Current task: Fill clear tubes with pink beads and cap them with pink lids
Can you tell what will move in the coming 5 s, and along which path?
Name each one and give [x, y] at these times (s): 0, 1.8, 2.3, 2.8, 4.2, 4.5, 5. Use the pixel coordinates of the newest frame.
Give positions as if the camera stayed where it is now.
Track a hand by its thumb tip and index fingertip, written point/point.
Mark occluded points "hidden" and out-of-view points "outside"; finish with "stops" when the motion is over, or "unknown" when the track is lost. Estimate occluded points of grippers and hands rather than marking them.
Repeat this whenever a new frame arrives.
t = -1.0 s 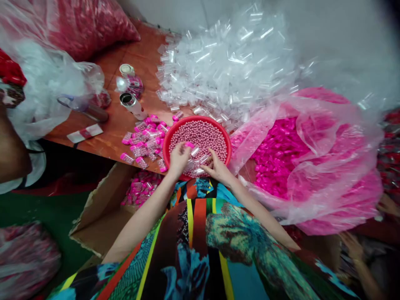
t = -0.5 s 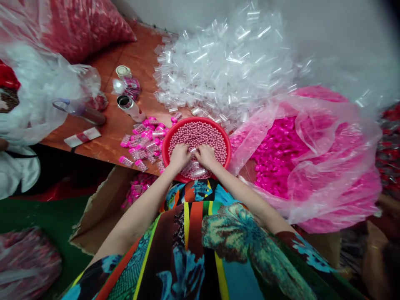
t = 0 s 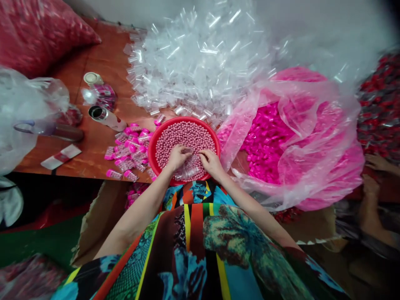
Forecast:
clear plastic tube: [189, 152] [190, 149] [196, 163] [198, 162] [187, 165] stops
left hand: [192, 154]/[192, 152] [195, 152]/[193, 147] [195, 155]/[200, 155] [198, 156]/[204, 159] [188, 164]/[186, 165] stops
right hand: [200, 155]/[196, 154] [232, 153]/[231, 150] [235, 159]/[235, 159] unknown

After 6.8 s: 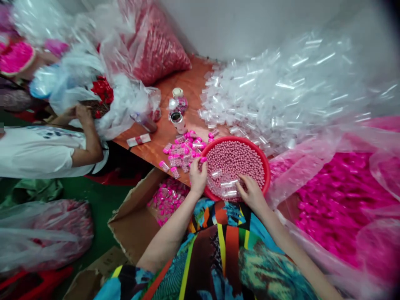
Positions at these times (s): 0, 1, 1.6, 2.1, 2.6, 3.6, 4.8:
pile of pink-capped bead tubes: [183, 152] [181, 158] [166, 194] stops
left hand: [214, 168]/[209, 164] [199, 153]/[196, 149] [175, 160]/[173, 165] [177, 143]/[170, 139] [186, 171]/[178, 163] [205, 150]/[208, 142] [183, 208]/[182, 203]
right hand: [237, 184]/[233, 173] [237, 189]/[235, 185] [236, 190]/[234, 183] [236, 190]/[231, 184] [236, 188]/[231, 181] [236, 186]/[228, 177] [240, 188]/[238, 184]

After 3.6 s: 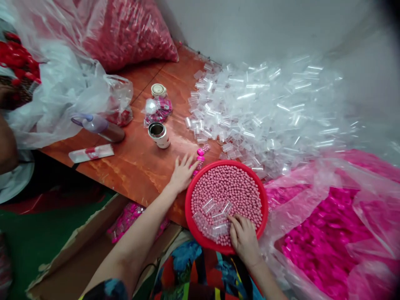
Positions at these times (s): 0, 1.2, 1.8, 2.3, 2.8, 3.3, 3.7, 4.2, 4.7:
open cardboard box: [100, 250] [115, 258] [119, 261] [120, 257] [106, 266] stops
clear plastic tube: hidden hidden hidden hidden hidden hidden [215, 200] [221, 197] [227, 194]
left hand: [194, 174]/[198, 163] [161, 250]/[160, 241] [175, 246]/[176, 237] [181, 248]/[181, 240] [173, 238]/[178, 229] [213, 212]/[215, 206] [215, 207]/[217, 192] [213, 193]/[214, 188] [228, 198]/[233, 188]
right hand: [234, 226]/[226, 215] [238, 227]/[234, 219] [240, 226]/[234, 216] [241, 226]/[234, 216] [235, 225]/[231, 217] [234, 223]/[230, 216] [237, 224]/[232, 215] [243, 220]/[237, 212] [241, 218]/[235, 213]

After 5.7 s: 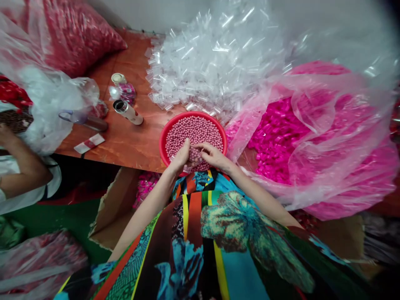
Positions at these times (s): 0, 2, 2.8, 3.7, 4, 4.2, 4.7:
clear plastic tube: [193, 153] [213, 151] [206, 153] [202, 153] stops
pink lid: hidden [247, 152] [207, 142] [203, 138] [200, 144] stops
left hand: [189, 137]/[202, 150] [214, 153]/[216, 144] [209, 154]/[212, 148] [201, 153]/[205, 146] [205, 152]/[206, 149] [206, 151]/[207, 148] [209, 152]/[208, 147]
right hand: [201, 154]/[192, 148] [245, 154]/[244, 154] [212, 146]/[210, 143] [209, 142]/[207, 139] [205, 146]/[204, 145] [206, 146]/[204, 147] [206, 152]/[203, 153]

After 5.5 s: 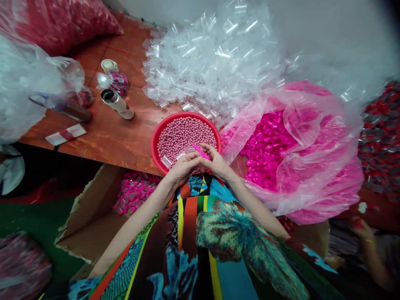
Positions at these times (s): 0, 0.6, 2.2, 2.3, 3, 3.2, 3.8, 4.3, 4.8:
clear plastic tube: [199, 160] [201, 156] [141, 171] [134, 178] hidden hidden hidden hidden hidden
pink lid: [201, 152] [201, 148] [143, 166] [136, 174] hidden hidden hidden hidden hidden
clear plastic tube: hidden hidden hidden hidden [190, 148] [189, 145] [188, 141] [191, 147] [197, 155]
left hand: [205, 158]/[204, 159] [202, 151]/[202, 153] [150, 171]/[143, 165] [142, 175]/[135, 169] [193, 151]/[194, 144] unknown
right hand: [195, 160]/[197, 146] [192, 168]/[196, 145] [193, 152]/[190, 147] [191, 152]/[190, 148] [192, 150]/[191, 156] [196, 151]/[194, 152] [204, 154]/[202, 154] [221, 150]/[217, 150] [236, 162]/[235, 162]

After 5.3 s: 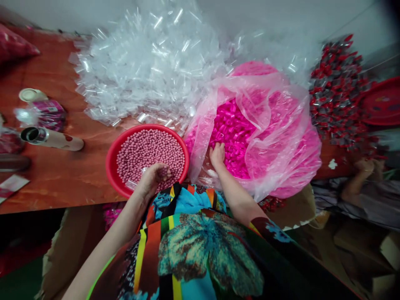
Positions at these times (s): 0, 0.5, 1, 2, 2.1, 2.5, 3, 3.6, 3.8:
clear plastic tube: [164, 172] [168, 171] [168, 170] [160, 177] [160, 177] [160, 178] [161, 178] [163, 181] [161, 176]
pink lid: hidden hidden [187, 154] [155, 165] [154, 166] [153, 167] [155, 166] [163, 169] [158, 167]
left hand: [166, 168]/[168, 170] [169, 168]/[169, 165] [171, 172]/[173, 164] [160, 172]/[163, 170] [161, 172]/[164, 170] [164, 171]/[164, 172] [160, 172]/[163, 174] [164, 175]/[167, 178] [160, 168]/[162, 171]
right hand: [212, 148]/[213, 146] [216, 160]/[216, 157] [187, 158]/[188, 151] [160, 167]/[158, 166] [160, 168]/[158, 168] [160, 172]/[157, 173] [161, 181]/[152, 168] [160, 155]/[156, 158] [154, 192]/[150, 164]

